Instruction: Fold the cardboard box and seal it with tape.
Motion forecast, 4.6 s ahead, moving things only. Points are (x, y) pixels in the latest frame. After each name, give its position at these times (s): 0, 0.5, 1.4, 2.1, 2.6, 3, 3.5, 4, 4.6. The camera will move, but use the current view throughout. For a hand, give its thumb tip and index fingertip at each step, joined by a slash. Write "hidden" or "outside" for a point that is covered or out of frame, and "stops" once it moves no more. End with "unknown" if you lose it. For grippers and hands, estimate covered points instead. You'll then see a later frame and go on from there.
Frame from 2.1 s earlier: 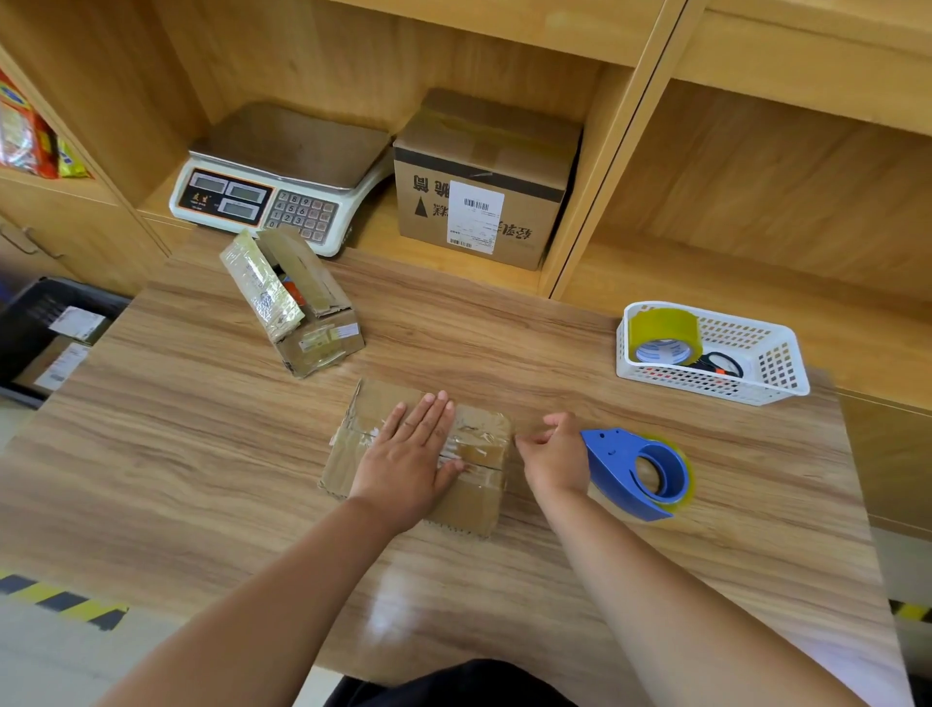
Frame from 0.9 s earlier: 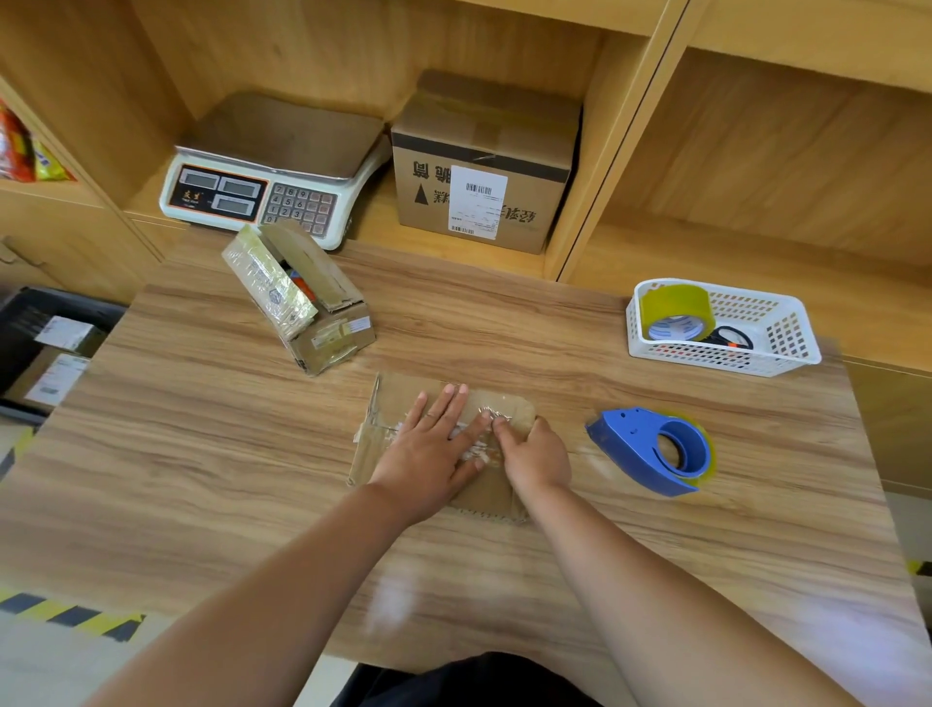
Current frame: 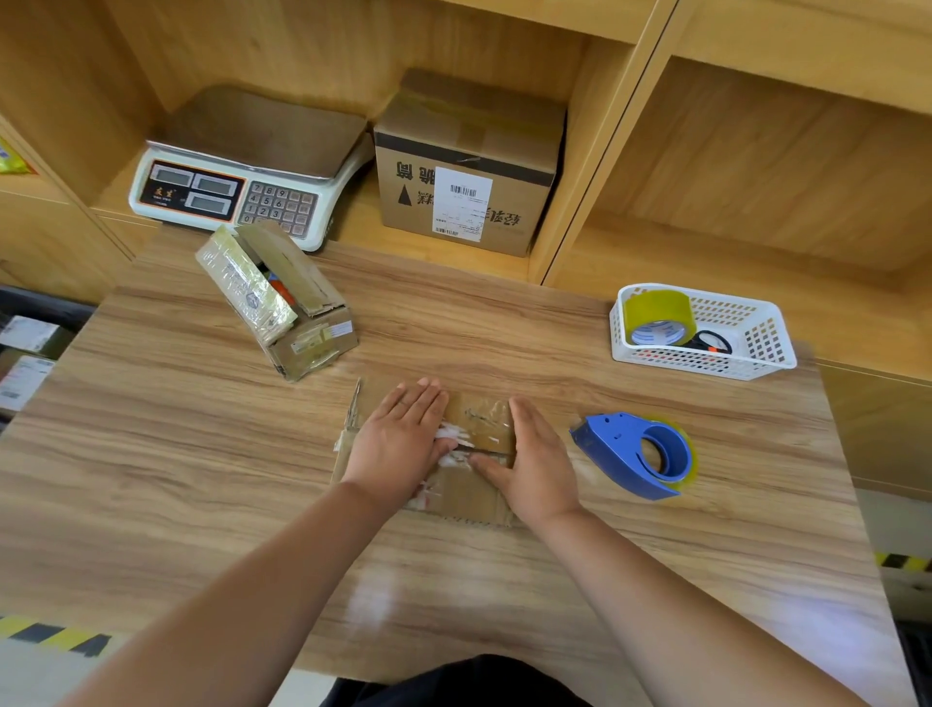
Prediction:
small brown cardboard box: (430, 453) (429, 452) (429, 454) (431, 453) (426, 459) (430, 476) (428, 475) (435, 479) (432, 487)
blue tape dispenser: (635, 455) (635, 455) (635, 455) (635, 455) (635, 455) (635, 455) (636, 446) (637, 448) (579, 434)
left hand: (452, 435)/(432, 406) (467, 438)/(466, 413) (458, 440)/(459, 416) (475, 450)/(462, 389) (477, 451)/(459, 391) (485, 476)/(449, 405) (484, 464)/(435, 414) (465, 511)/(432, 467) (513, 453)/(481, 391)
right hand: (470, 450)/(515, 390) (475, 436)/(482, 426) (492, 442)/(496, 418) (490, 467)/(507, 407) (499, 483)/(519, 427) (562, 482)/(558, 442) (641, 529)/(650, 480) (673, 477)/(655, 427) (631, 492)/(619, 446)

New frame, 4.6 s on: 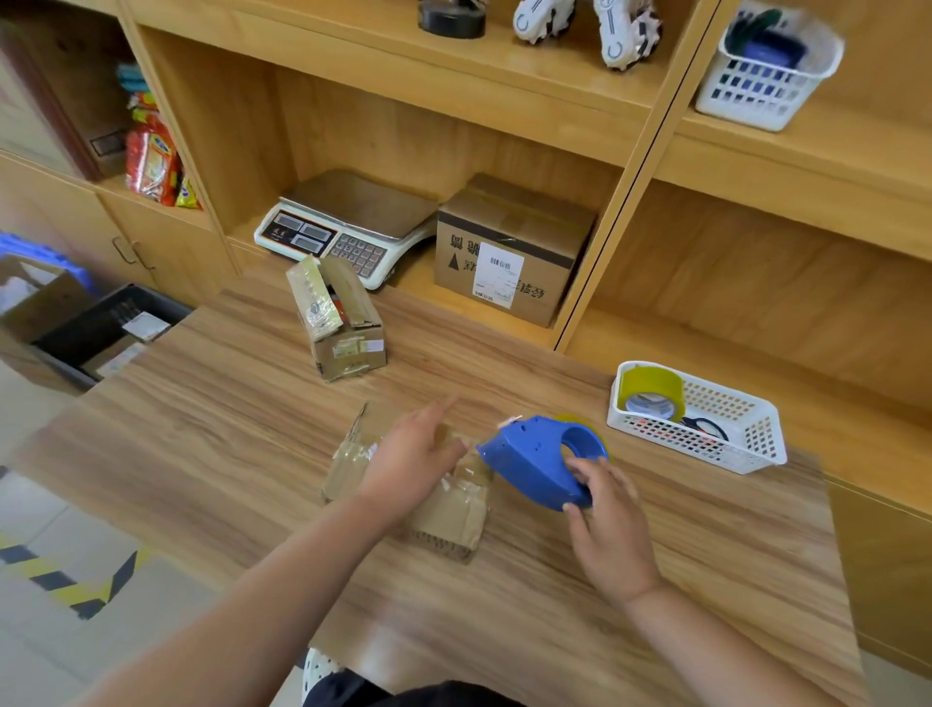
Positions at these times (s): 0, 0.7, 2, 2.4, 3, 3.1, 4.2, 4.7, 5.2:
blue tape dispenser: (543, 461) (467, 438) (447, 449) (431, 447) (427, 448) (426, 448) (432, 451) (433, 449) (502, 462)
left hand: (467, 437)/(455, 387) (399, 404)/(401, 405) (305, 419)/(299, 428) (301, 422)/(295, 436) (306, 434)/(291, 445) (312, 436)/(290, 447) (345, 418)/(342, 398) (377, 421)/(391, 396) (383, 417)/(393, 396)
right hand: (571, 509)/(565, 464) (498, 473)/(477, 425) (443, 481)/(446, 430) (416, 476)/(433, 425) (414, 470)/(429, 428) (414, 469)/(429, 426) (420, 468)/(431, 420) (427, 466)/(442, 421) (497, 480)/(497, 424)

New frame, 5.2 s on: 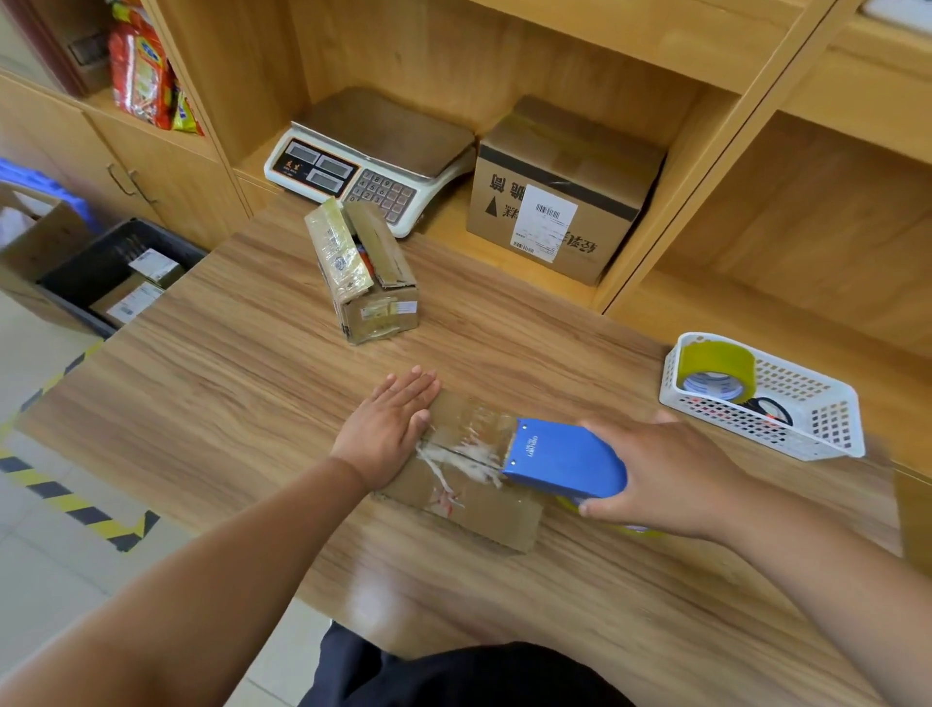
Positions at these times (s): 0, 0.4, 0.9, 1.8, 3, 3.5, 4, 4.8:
small brown cardboard box: (460, 469) (469, 472) (471, 472) (463, 462) (519, 484) (448, 481) (421, 468) (438, 466)
blue tape dispenser: (566, 462) (650, 504) (642, 515) (605, 515) (658, 471) (525, 443) (468, 432) (628, 484)
left hand: (431, 407)/(436, 374) (437, 408)/(438, 379) (440, 410)/(439, 379) (533, 546)/(568, 436) (553, 545)/(566, 380) (451, 515)/(460, 373) (414, 474)/(432, 367) (422, 475)/(446, 374)
right hand: (570, 493)/(566, 424) (654, 548)/(640, 471) (648, 555)/(641, 495) (611, 546)/(611, 492) (667, 523)/(656, 420) (532, 482)/(522, 370) (468, 467)/(440, 356) (630, 523)/(598, 412)

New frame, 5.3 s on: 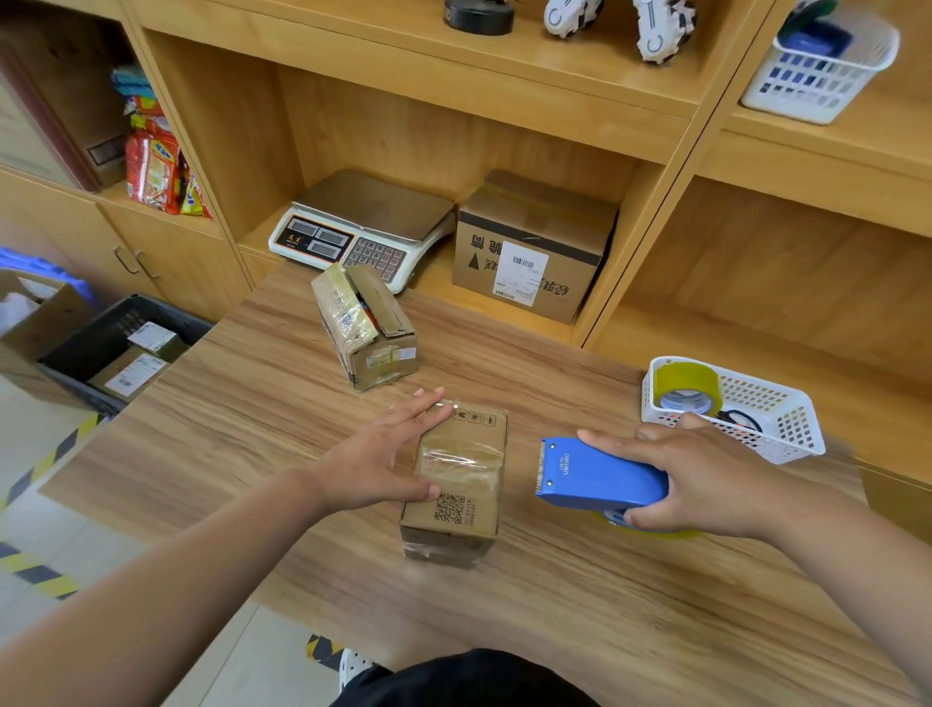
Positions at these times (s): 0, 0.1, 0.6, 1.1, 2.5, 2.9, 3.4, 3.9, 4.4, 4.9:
small brown cardboard box: (456, 483) (457, 482) (430, 479) (414, 505) (448, 510) (453, 510) (456, 508) (450, 504) (411, 483) (425, 465)
blue tape dispenser: (603, 478) (596, 482) (549, 478) (416, 471) (551, 492) (627, 505) (633, 520) (598, 518) (545, 488) (506, 444)
left hand: (441, 496)/(452, 403) (439, 495)/(452, 405) (410, 480)/(428, 396) (322, 486)/(346, 432) (397, 521)/(401, 430) (401, 523)/(395, 428) (404, 523)/(397, 427) (401, 518)/(397, 428) (353, 511)/(357, 423) (370, 506)/(370, 423)
right hand: (608, 510)/(574, 425) (600, 515)/(565, 431) (544, 511)/(526, 426) (427, 493)/(396, 419) (554, 514)/(525, 446) (632, 529)/(605, 459) (634, 541)/(609, 475) (605, 532)/(575, 471) (559, 504)/(532, 439) (523, 465)/(496, 393)

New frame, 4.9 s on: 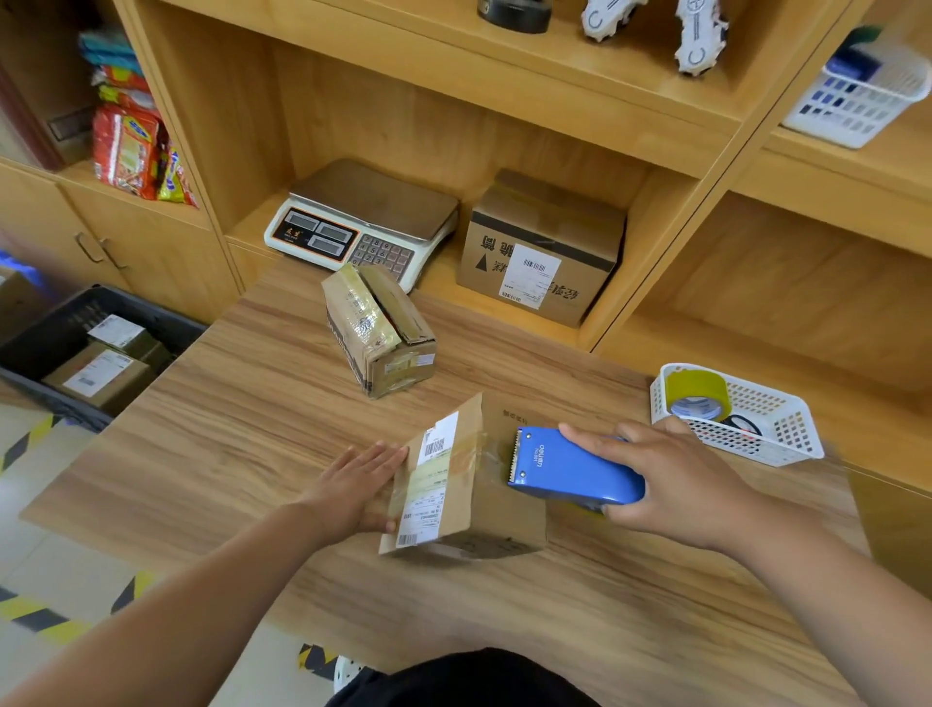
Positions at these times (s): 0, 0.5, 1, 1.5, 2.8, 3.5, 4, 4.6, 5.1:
small brown cardboard box: (463, 481) (464, 501) (451, 503) (450, 485) (473, 489) (462, 485) stops
blue tape dispenser: (577, 468) (562, 459) (535, 456) (576, 460) (662, 487) (601, 480) (597, 485) (623, 497) (622, 512)
left hand: (413, 527)/(400, 436) (519, 486)/(509, 362) (494, 506)/(463, 359) (483, 502)/(463, 369) (544, 434)/(541, 440) (519, 462)/(524, 466) (522, 465)/(525, 464) (526, 437)/(527, 451) (524, 435)/(527, 446)
right hand: (588, 487)/(571, 416) (576, 472)/(538, 397) (546, 483)/(512, 398) (582, 483)/(559, 405) (648, 519)/(635, 434) (585, 492)/(561, 416) (586, 492)/(560, 426) (623, 519)/(613, 460) (622, 558)/(612, 503)

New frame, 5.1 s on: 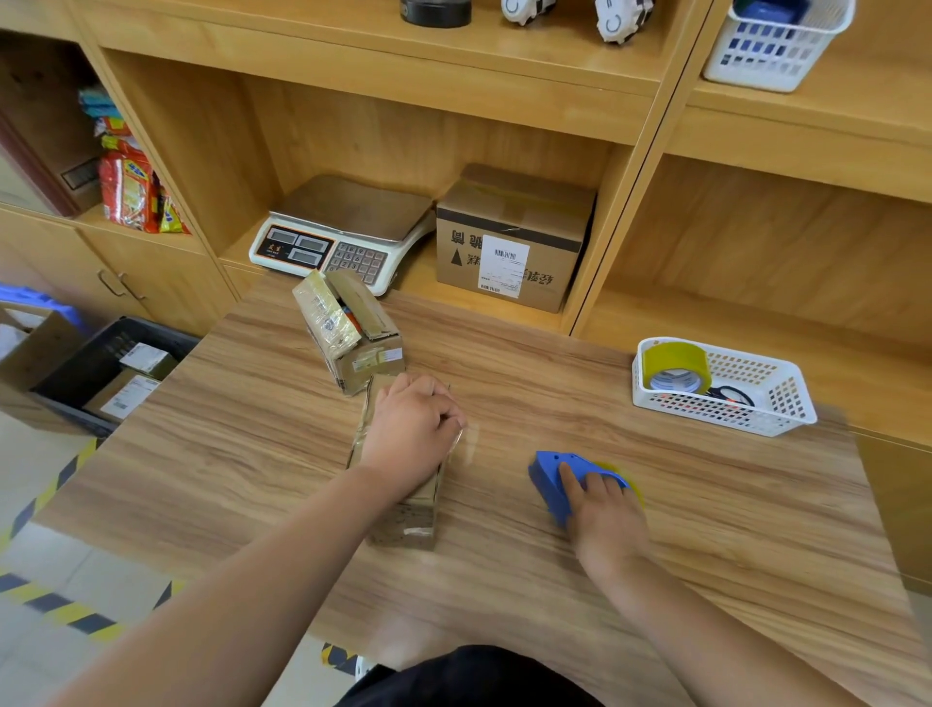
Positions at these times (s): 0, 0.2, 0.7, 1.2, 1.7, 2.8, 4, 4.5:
small brown cardboard box: (399, 466) (399, 465) (394, 467) (400, 461) (399, 461) (401, 452) (414, 451) (411, 453)
left hand: (457, 412)/(462, 423) (456, 415)/(463, 422) (454, 415)/(456, 415) (420, 416)/(413, 371) (416, 416)/(414, 361) (425, 445)/(355, 382) (389, 382)/(402, 389) (383, 389)/(400, 384)
right hand: (584, 533)/(574, 479) (495, 448)/(491, 442) (470, 424)/(469, 446) (452, 440)/(455, 455) (440, 442)/(465, 407) (416, 426)/(460, 407) (400, 385)/(430, 388) (388, 444)/(415, 392)

